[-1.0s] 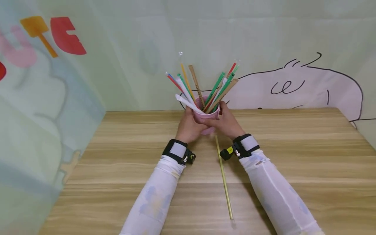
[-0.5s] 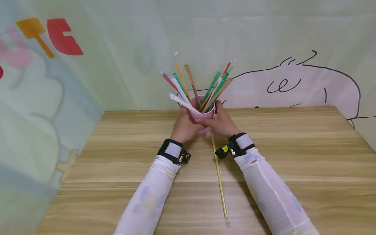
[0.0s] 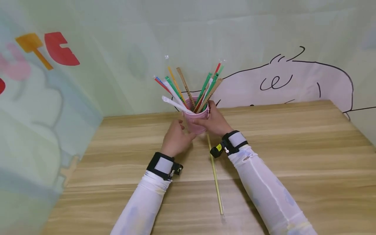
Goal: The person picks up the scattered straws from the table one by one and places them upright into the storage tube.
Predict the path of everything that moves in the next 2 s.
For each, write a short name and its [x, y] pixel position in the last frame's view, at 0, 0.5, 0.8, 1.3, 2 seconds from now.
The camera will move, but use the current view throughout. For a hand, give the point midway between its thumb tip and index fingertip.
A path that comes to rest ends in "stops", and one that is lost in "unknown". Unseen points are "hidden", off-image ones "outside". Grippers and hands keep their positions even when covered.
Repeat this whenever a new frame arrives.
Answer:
yellow wrapped straw: [214, 173] [214, 173] [212, 173] [191, 175] [169, 137]
left hand: [183, 127] [203, 160] [202, 164] [186, 168] [162, 136]

